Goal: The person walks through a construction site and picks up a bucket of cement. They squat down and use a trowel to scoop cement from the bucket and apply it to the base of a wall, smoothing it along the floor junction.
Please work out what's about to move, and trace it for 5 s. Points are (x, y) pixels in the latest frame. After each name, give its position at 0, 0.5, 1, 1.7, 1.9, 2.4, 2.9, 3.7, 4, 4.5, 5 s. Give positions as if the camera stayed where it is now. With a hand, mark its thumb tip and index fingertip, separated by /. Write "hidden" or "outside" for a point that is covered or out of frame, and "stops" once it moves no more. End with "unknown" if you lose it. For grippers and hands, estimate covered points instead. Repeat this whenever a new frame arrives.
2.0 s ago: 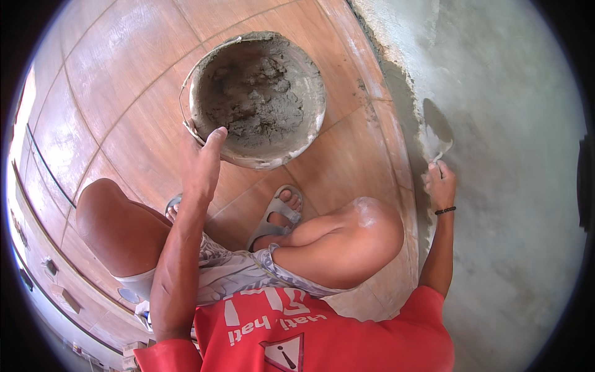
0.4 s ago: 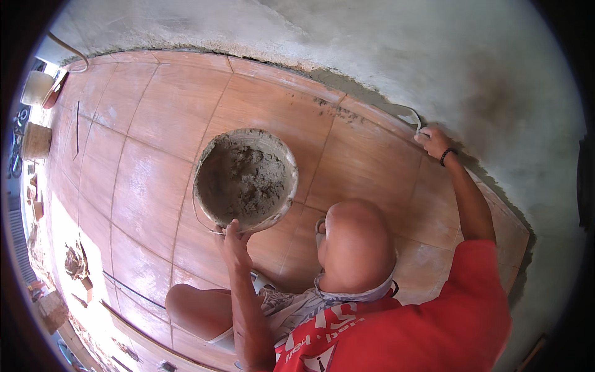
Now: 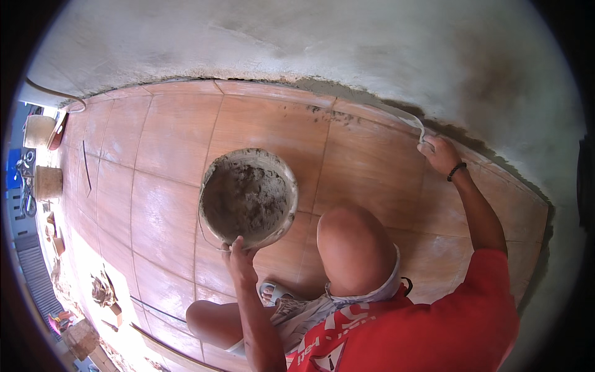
white bucket of cement: (248, 199) (235, 197) (236, 185) (233, 186) (233, 185) (216, 192) (209, 193) (212, 193) (212, 191) (209, 191) (217, 201)
metal trowel with wooden handle: (410, 119) (398, 113) (374, 99) (357, 87) (352, 77) (335, 77) (274, 173) (254, 198) (251, 202) (258, 188) (329, 111)
left hand: (238, 239)/(232, 233) (221, 236)/(214, 227) (194, 198)/(200, 196) (206, 209)/(198, 192) (210, 206)/(199, 189) (202, 211)/(187, 192) (197, 203)/(186, 185) (199, 200)/(189, 181) (198, 197)/(188, 179) (187, 198)/(183, 188) (186, 224)/(181, 215)
right hand: (417, 146)/(422, 141) (406, 134)/(410, 132) (387, 123)/(392, 119) (370, 102)/(378, 97) (369, 103)/(379, 99) (354, 102)/(358, 94) (292, 147)/(281, 147) (266, 175)/(257, 172) (263, 178)/(255, 176) (282, 182)/(269, 176) (337, 137)/(340, 131)

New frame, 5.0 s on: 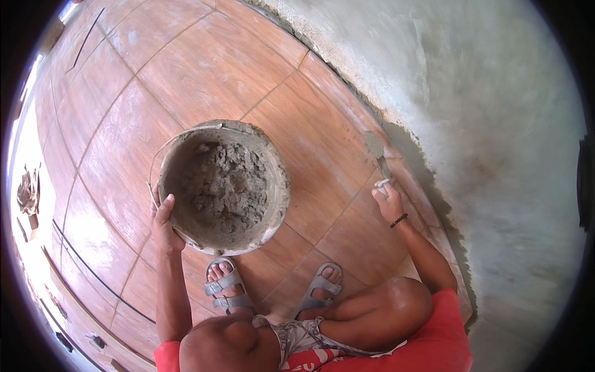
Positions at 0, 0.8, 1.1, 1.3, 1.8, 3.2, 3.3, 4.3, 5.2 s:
white bucket of cement: (224, 188) (223, 188) (223, 188) (224, 188) (219, 189) (214, 190) (211, 191) (216, 191) (224, 186)
metal trowel with wooden handle: (381, 163) (395, 149) (413, 162) (419, 171) (413, 146) (403, 125) (403, 123) (426, 136) (421, 174)
right hand: (374, 191)/(378, 185) (392, 168)/(390, 168) (410, 185)/(409, 188) (418, 198)/(419, 200) (414, 163)/(415, 169) (405, 147)/(413, 149) (407, 141)/(414, 146) (429, 159)/(433, 167) (425, 198)/(431, 199)

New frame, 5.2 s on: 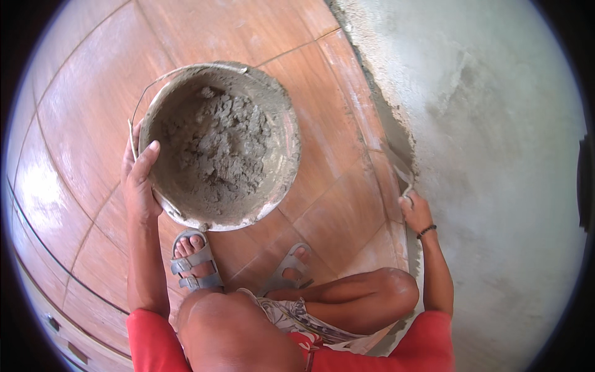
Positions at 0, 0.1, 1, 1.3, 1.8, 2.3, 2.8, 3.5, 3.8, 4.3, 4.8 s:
white bucket of cement: (220, 146) (222, 146) (221, 146) (221, 146) (226, 143) (228, 142) (212, 145) stops
metal trowel with wooden handle: (403, 174) (400, 159) (353, 181) (307, 159) (276, 184) (265, 189) (285, 146) (351, 103) (366, 114) (388, 129) (356, 111)
left hand: (154, 144)/(150, 121) (156, 145)/(152, 120) (163, 145)/(155, 118) (178, 148)/(173, 116) (195, 137)/(191, 103) (194, 131)/(189, 108) (143, 144)/(155, 126) (135, 148)/(144, 130) (135, 149)/(143, 132) (137, 150)/(141, 137) (141, 147)/(147, 132)
right hand: (404, 197)/(409, 199) (398, 182)/(403, 184) (385, 208)/(384, 192) (366, 153)/(357, 142) (321, 178)/(308, 166) (315, 193)/(301, 178) (307, 176)/(308, 154) (337, 128)/(337, 129) (356, 132)/(353, 132) (377, 151)/(377, 151) (351, 130)/(359, 130)

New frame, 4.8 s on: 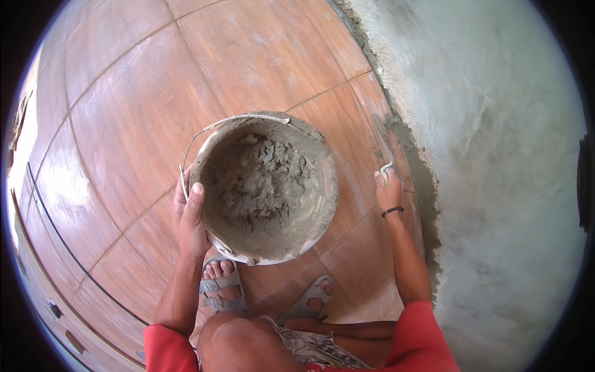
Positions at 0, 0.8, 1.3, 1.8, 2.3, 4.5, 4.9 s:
white bucket of cement: (263, 188) (256, 188) stops
metal trowel with wooden handle: (385, 154) (404, 144) (406, 137) (406, 155) (413, 127) (420, 148) (425, 165)
right hand: (380, 172)/(386, 172) (395, 170)/(401, 168) (403, 159)/(400, 166) (405, 178)/(409, 181) (413, 139)/(416, 148) (420, 158)/(421, 165) (421, 187)/(422, 190)

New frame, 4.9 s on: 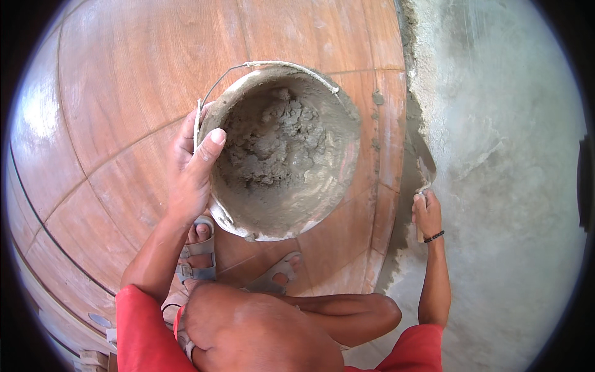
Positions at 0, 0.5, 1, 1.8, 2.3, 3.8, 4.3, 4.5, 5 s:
metal trowel with wooden handle: (425, 176) (427, 187) (427, 170) (423, 150) (426, 179) (413, 178) (429, 173) (377, 190) (369, 164)
left hand: (219, 130)/(220, 105) (221, 128)/(220, 103) (224, 126)/(225, 103) (230, 132)/(233, 104) (227, 130)/(228, 105) (212, 126)/(207, 101) (211, 127)/(210, 100) (203, 125)/(202, 100) (200, 127)/(205, 99)
right hand: (416, 195)/(415, 197) (427, 203)/(422, 206) (424, 187)/(425, 191) (418, 159)/(416, 165) (420, 194)/(418, 198) (404, 199)/(403, 200) (410, 197)/(409, 194) (367, 212)/(370, 206) (359, 182)/(365, 177)

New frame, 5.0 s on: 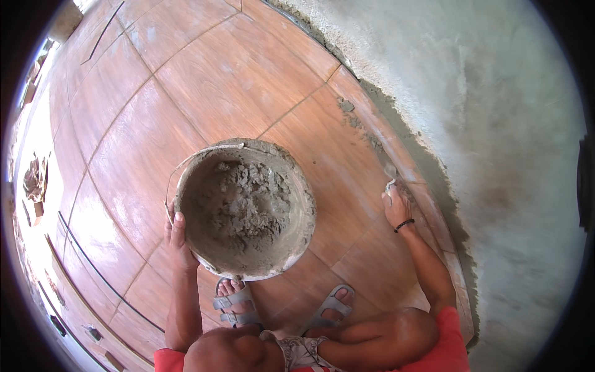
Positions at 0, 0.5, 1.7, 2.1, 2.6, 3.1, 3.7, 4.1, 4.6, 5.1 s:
white bucket of cement: (245, 209) (245, 210) (244, 208) (242, 210) (232, 212) (224, 215) stops
metal trowel with wooden handle: (387, 170) (357, 138) (395, 116) (383, 126) (392, 108) (402, 119) (396, 109) (410, 104) (406, 122) (400, 119)
left hand: (178, 214)/(183, 195) (178, 215)/(185, 197) (183, 213)/(187, 196) (185, 213)/(191, 195) (185, 214)/(191, 196) (186, 211)/(194, 193) stops
right hand: (384, 193)/(389, 185) (357, 170)/(362, 163) (400, 138)/(397, 138) (391, 146)/(391, 152) (393, 135)/(392, 137) (408, 137)/(409, 144) (404, 126)/(409, 135) (416, 126)/(418, 132) (412, 142)/(414, 148) (401, 136)/(403, 142)

